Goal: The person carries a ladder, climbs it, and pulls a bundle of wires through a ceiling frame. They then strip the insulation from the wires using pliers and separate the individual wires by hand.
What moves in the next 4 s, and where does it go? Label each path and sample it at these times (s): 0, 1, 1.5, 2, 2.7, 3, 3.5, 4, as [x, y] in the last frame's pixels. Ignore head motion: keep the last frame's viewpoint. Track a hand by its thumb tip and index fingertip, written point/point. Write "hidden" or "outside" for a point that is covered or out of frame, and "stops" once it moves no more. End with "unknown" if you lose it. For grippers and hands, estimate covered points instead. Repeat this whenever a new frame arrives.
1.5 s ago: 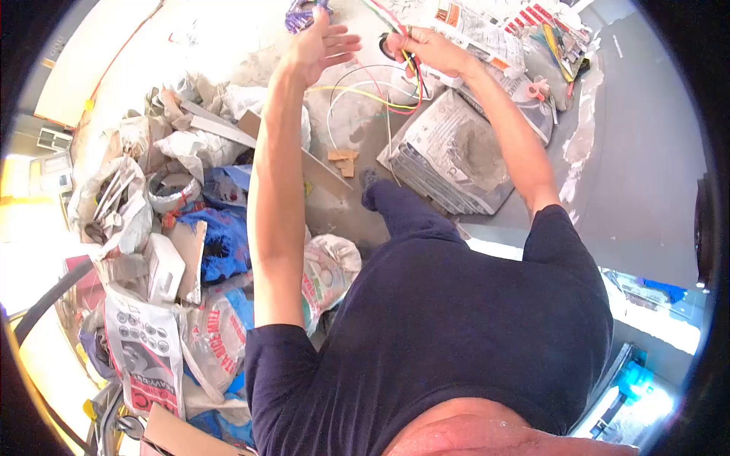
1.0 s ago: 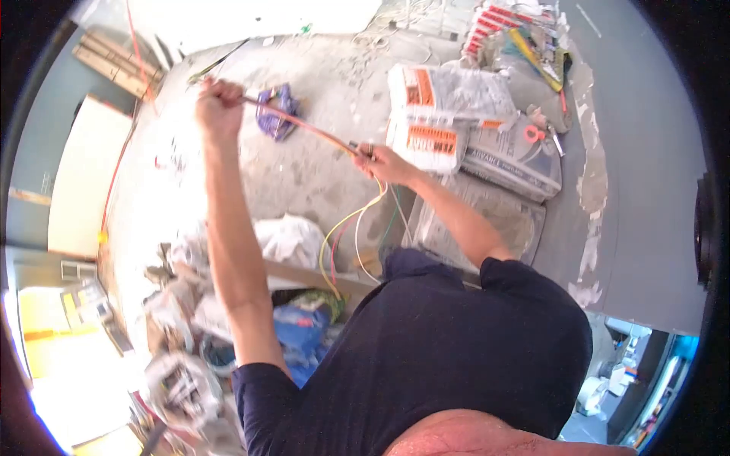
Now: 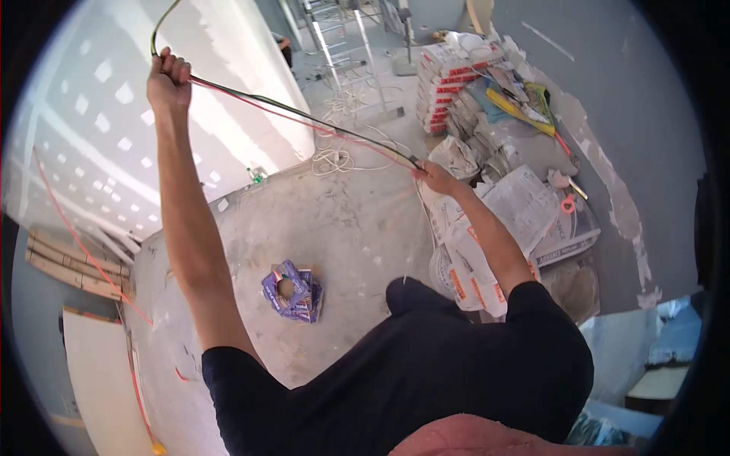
bundle of multicolored wires: [257, 100] outside outside outside outside outside outside outside
roll of black electrical tape: [417, 166] [382, 53] [396, 52] [393, 36] outside outside outside outside
left hand: [155, 56]/[171, 48] outside outside outside outside outside outside outside
right hand: [413, 170]/[412, 169] [378, 55]/[379, 55] [393, 58]/[394, 55] [389, 36]/[389, 37] outside outside outside outside

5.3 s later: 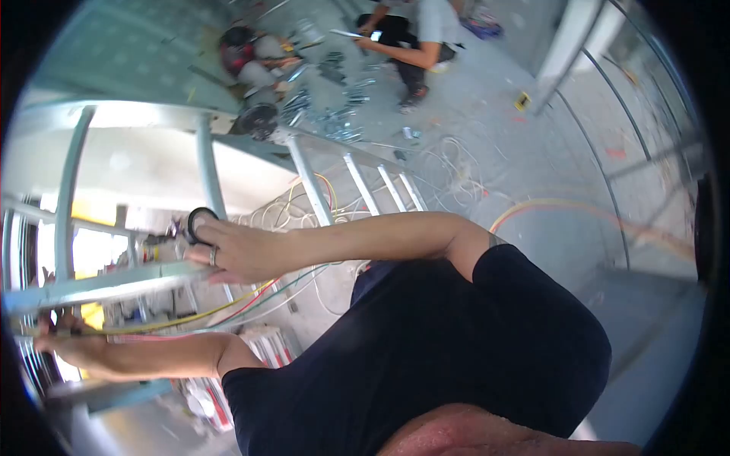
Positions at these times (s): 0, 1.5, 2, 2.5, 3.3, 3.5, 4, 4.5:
bundle of multicolored wires: [160, 328] hidden [121, 380] [53, 290] hidden hidden hidden hidden
roll of black electrical tape: [202, 226] [187, 228] [186, 231] [117, 52] hidden hidden hidden hidden
left hand: [37, 339]/[40, 296] [24, 304]/[28, 304] unknown
right hand: [217, 286]/[196, 259] [213, 265]/[180, 243] [208, 260]/[187, 244] [108, 84]/[103, 69] unknown

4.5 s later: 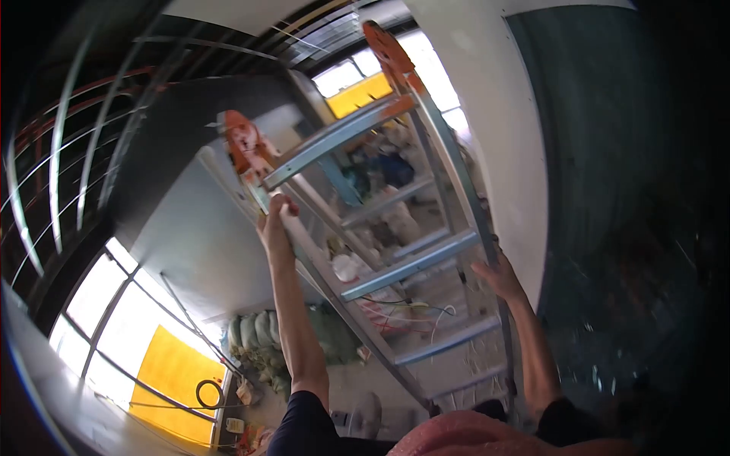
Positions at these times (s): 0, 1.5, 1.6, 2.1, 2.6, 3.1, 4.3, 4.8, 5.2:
bundle of multicolored wires: [299, 260] hidden [216, 191] [211, 148] [200, 135] [135, 125] hidden hidden hidden
roll of black electrical tape: [494, 243] hidden hidden [370, 23] [364, 22] [350, 7] hidden hidden hidden

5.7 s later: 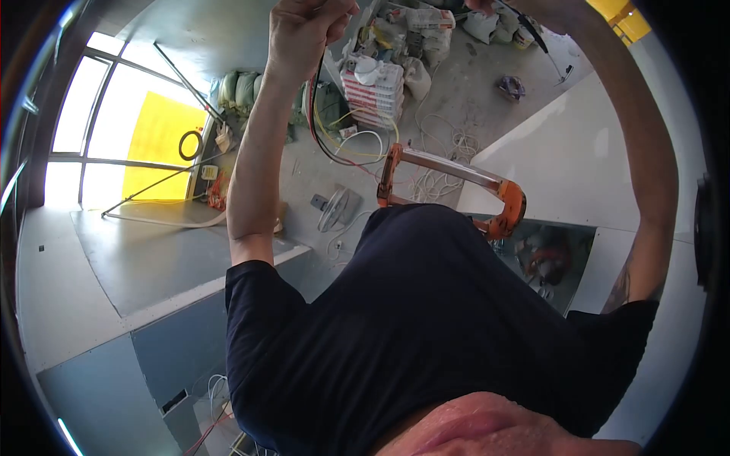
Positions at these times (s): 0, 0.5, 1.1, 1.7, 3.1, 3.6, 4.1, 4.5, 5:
bundle of multicolored wires: [315, 74] [357, 55] [349, 48] [415, 41] [391, 55] [416, 70] [427, 89] [431, 111] [423, 113]
left hand: outside [352, 63]/[359, 58] [331, 86]/[339, 87] [405, 45]/[422, 45] [373, 68]/[381, 70] [415, 62]/[416, 49] [495, 55]/[499, 53] [506, 70]/[507, 64] [496, 61]/[500, 56]
right hand: outside outside outside [507, 48]/[483, 18] [531, 34]/[527, 39] [516, 15]/[510, 30] [518, 44]/[509, 49] [525, 61]/[523, 52] [544, 54]/[540, 63]

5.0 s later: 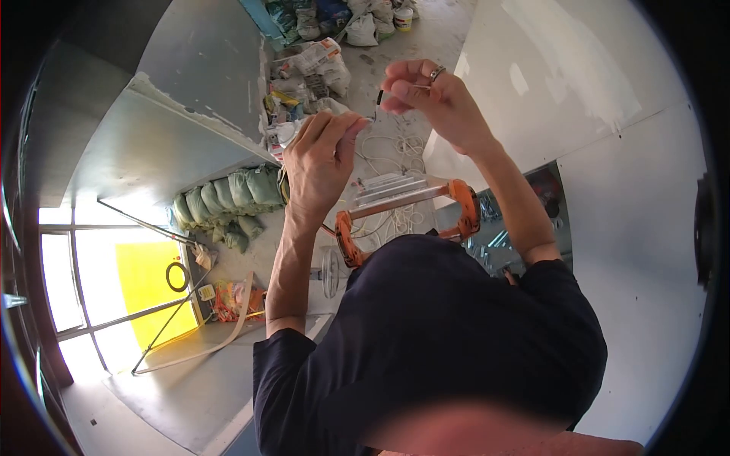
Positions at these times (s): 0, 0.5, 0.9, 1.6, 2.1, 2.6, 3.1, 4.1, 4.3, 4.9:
bundle of multicolored wires: [323, 225] [287, 212] [296, 217] hidden hidden [341, 241] [330, 245] [329, 219] [331, 226] [331, 227]
pliers with red and black handles: hidden hidden hidden hidden hidden hidden hidden [500, 239] [438, 194] [383, 191]
left hand: [357, 127]/[357, 121] [368, 158]/[369, 151] [357, 182]/[359, 179] [341, 181]/[344, 176] [357, 180]/[357, 179] [333, 209]/[335, 210] [324, 194]/[325, 191] [337, 173]/[339, 163] [342, 176]/[344, 169] [343, 172]/[345, 167]
right hand: [396, 84]/[398, 94] [383, 146]/[389, 154] [375, 180]/[375, 185] [511, 171]/[506, 166] [464, 275]/[463, 274] [461, 267]/[457, 270] [466, 278]/[461, 279] [504, 274]/[499, 238] [438, 223]/[429, 220] [400, 209]/[396, 205]

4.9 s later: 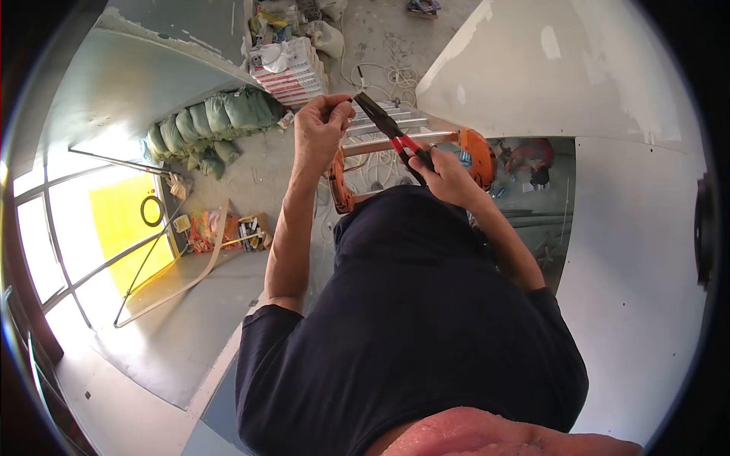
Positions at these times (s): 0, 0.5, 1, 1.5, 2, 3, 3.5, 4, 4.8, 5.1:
bundle of multicolored wires: [326, 173] [322, 172] [343, 154] [316, 174] [251, 172] [268, 136] [270, 138] [284, 131] [303, 138] [309, 136]
pliers with red and black handles: [395, 135] [393, 132] [384, 125] [361, 108] [373, 49] [288, 84] [293, 91] [305, 72] [315, 47] [313, 42]
left hand: [348, 105]/[350, 99] [336, 104]/[338, 101] [348, 116]/[349, 113] [315, 119]/[320, 119] [227, 112]/[240, 110] [227, 133]/[248, 115] [260, 138]/[268, 129] [277, 129]/[279, 123] [301, 146]/[306, 137] [301, 145]/[316, 137]
right hand: [414, 160]/[408, 153] [411, 154]/[402, 138] [400, 147]/[392, 136] [371, 120]/[374, 111] [373, 61]/[369, 72] [275, 140]/[275, 120] [283, 145]/[281, 123] [290, 126]/[293, 107] [302, 120]/[296, 86] [309, 117]/[298, 88]

